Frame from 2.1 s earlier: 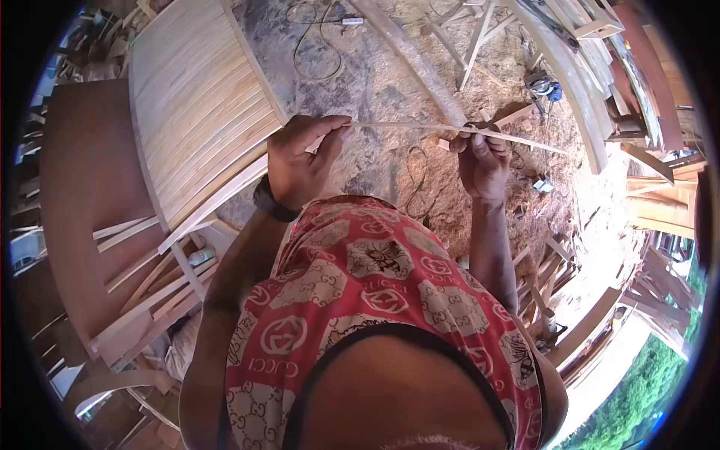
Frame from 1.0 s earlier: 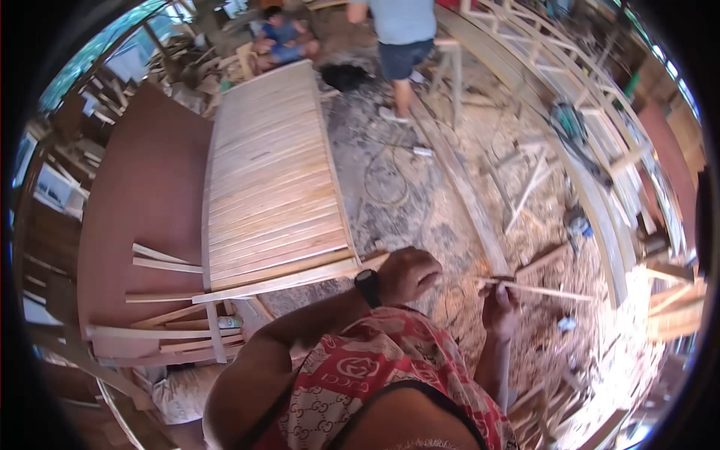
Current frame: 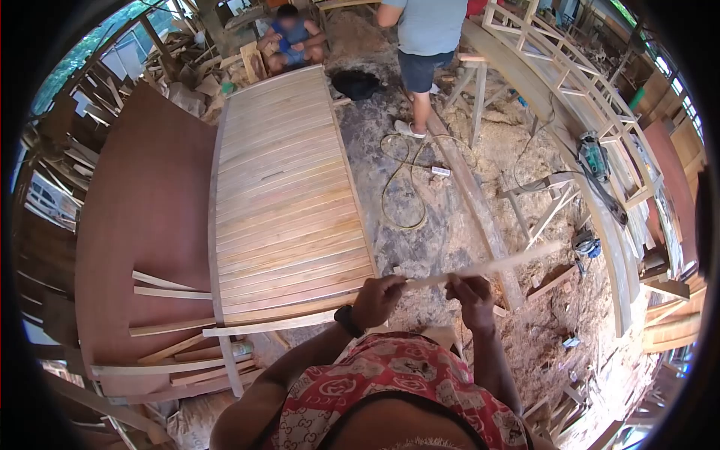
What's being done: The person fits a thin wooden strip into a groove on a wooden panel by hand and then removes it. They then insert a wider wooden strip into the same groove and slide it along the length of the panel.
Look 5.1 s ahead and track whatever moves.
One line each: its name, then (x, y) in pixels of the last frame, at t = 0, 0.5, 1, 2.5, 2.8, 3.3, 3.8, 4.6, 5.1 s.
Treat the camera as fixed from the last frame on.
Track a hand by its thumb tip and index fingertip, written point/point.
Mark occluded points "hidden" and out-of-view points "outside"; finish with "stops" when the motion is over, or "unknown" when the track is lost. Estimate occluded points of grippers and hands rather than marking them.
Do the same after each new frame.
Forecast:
thin wooden strip: (478, 269) (425, 170) (468, 138) (417, 53) (396, 43) (389, 39) (408, 34) (420, 31) (421, 34)
left hand: (403, 286)/(404, 288) (390, 217)/(396, 221) (451, 174)/(456, 176) (378, 71)/(379, 72) (359, 66)/(357, 62) (356, 53)/(358, 55) (378, 43)/(379, 44) (389, 36)/(389, 38) (388, 38)/(386, 41)
right hand: (456, 278)/(450, 278) (453, 230)/(447, 227) (486, 173)/(479, 177) (386, 69)/(385, 72) (370, 59)/(369, 60) (367, 55)/(365, 57) (386, 46)/(382, 48) (396, 39)/(392, 40) (395, 43)/(390, 45)

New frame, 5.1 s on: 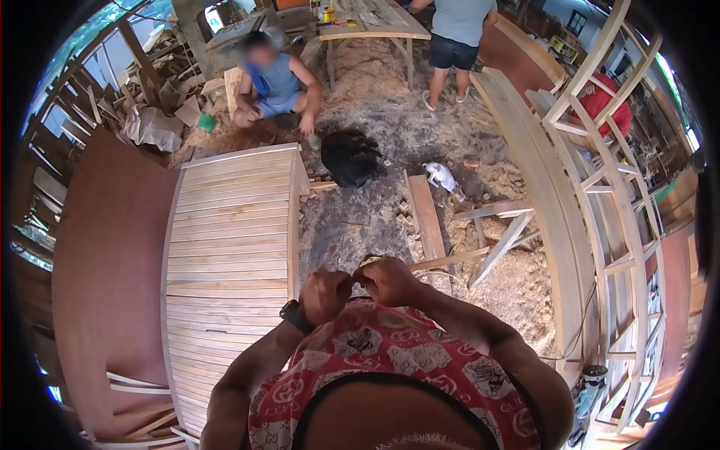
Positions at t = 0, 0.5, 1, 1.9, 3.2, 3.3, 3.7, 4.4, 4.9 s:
thin wooden strip: (432, 263) (434, 290) (447, 281) (424, 233) (312, 109) (306, 112) (291, 135) (269, 133) (269, 135)
left hand: (351, 280)/(346, 285) (355, 303)/(354, 304) (363, 308)/(364, 306) (395, 245)/(392, 222) (273, 187)/(268, 185) (268, 183)/(262, 173) (269, 182)/(262, 167) stops
right hand: (366, 282)/(357, 279) (368, 303)/(358, 298) (378, 304)/(379, 301) (411, 207)/(406, 202) (316, 151)/(320, 150) (309, 147)/(312, 144) (281, 150)/(281, 149) (270, 152)/(271, 151) (270, 154)/(270, 153)

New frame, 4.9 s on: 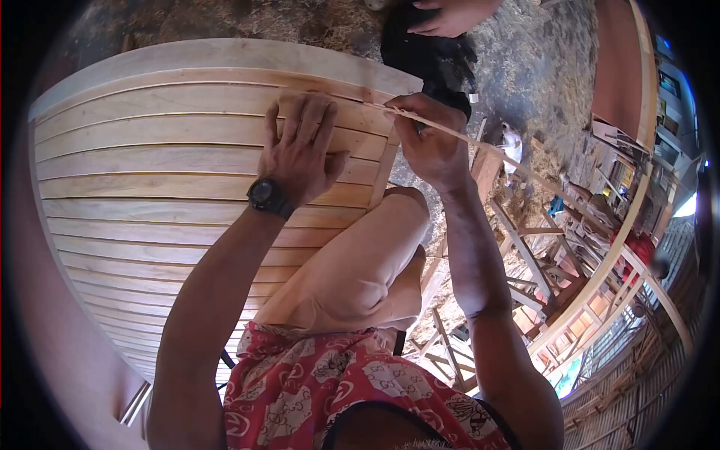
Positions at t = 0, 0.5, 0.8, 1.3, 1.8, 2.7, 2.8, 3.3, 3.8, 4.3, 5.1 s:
thin wooden strip: (493, 151) (495, 153) (497, 156) (496, 155) (484, 152) (484, 152) (484, 152) (484, 152) (484, 152) (493, 145) (474, 155)
left hand: (341, 152)/(331, 105) (344, 153)/(339, 111) (341, 153)/(337, 114) (341, 153)/(337, 114) (342, 152)/(335, 113) (451, 128)/(451, 99) (485, 142)/(487, 113) (350, 146)/(348, 126) (345, 132)/(339, 101) (342, 132)/(341, 102) (337, 135)/(340, 111)
right hand: (391, 109)/(392, 105) (391, 109)/(393, 105) (390, 109)/(391, 105) (392, 130)/(399, 99) (484, 302)/(476, 291) (379, 348)/(376, 345) (351, 364)/(349, 366) (357, 380)/(358, 380) (424, 230)/(436, 205) (391, 117)/(395, 99) (389, 117)/(389, 98)

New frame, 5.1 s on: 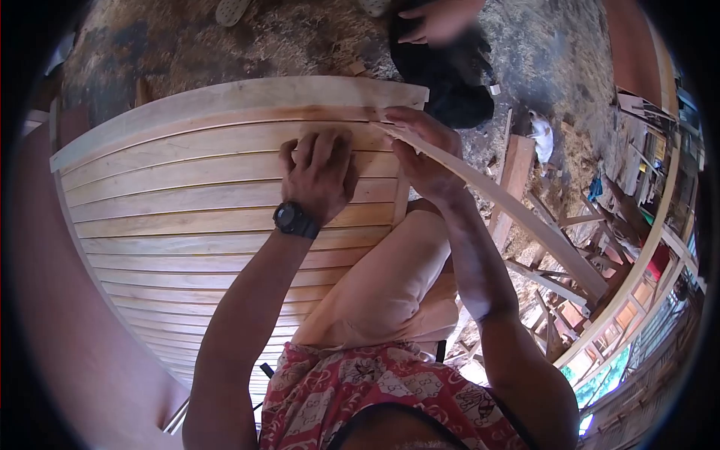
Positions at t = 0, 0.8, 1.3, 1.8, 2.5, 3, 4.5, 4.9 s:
right hand: (396, 136)/(392, 117) (398, 136)/(396, 123) (399, 140)/(401, 120) (402, 197)/(411, 163) (391, 198)/(406, 174) stops

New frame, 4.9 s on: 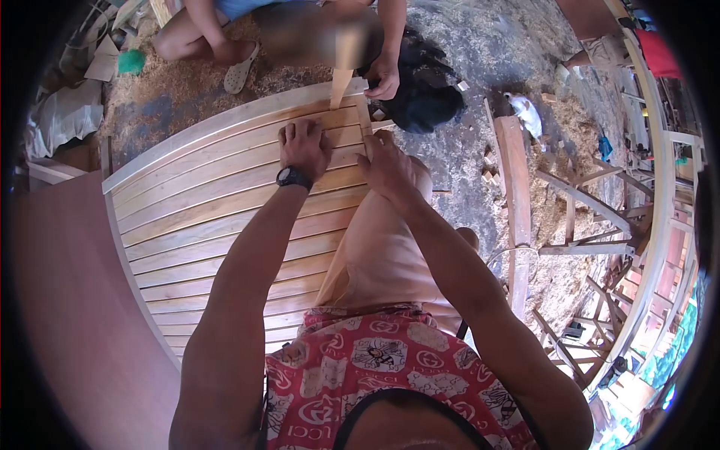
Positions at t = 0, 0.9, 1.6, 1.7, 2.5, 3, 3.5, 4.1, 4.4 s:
left hand: (323, 137)/(322, 123) (323, 138)/(320, 126) (156, 181)/(147, 182) (145, 190)/(137, 197) (221, 189)/(195, 183) (221, 189)/(196, 183) (222, 189)/(195, 183) (221, 188)/(196, 183) (232, 176)/(214, 165)
right hand: (359, 158)/(368, 138) (359, 157)/(368, 138) (362, 153)/(371, 137) (363, 153)/(371, 136) (365, 161)/(374, 144) (366, 162)/(375, 145) (365, 161)/(374, 144) (366, 162)/(374, 144) (368, 146)/(373, 128)

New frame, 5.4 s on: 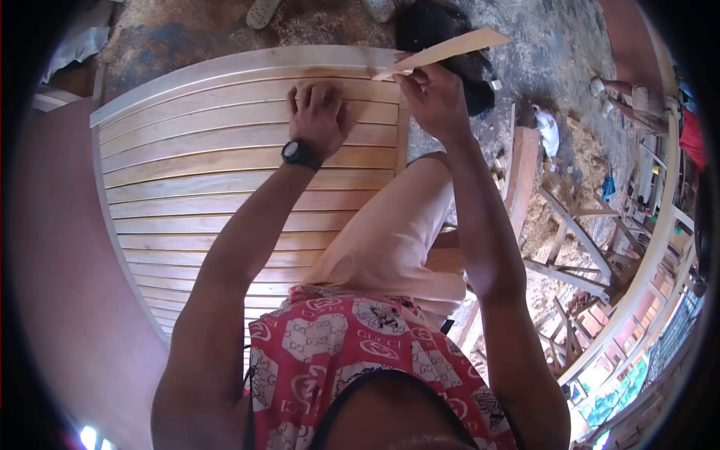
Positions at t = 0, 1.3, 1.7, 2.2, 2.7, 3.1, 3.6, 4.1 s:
thin wooden strip: (433, 54) (413, 93) (495, 142) (467, 241) (450, 246) (467, 215) (551, 165) (458, 65)
left hand: (347, 104)/(342, 85) (345, 111)/(342, 87) (344, 114)/(337, 92) (354, 131)/(352, 122) (356, 124)/(350, 105) stops
right hand: (397, 74)/(399, 65) (444, 113)/(440, 105) (505, 177)/(505, 174) (473, 266)/(473, 260) (465, 264)/(466, 258) (475, 242)/(477, 235) (504, 175)/(504, 164) (426, 73)/(428, 63)

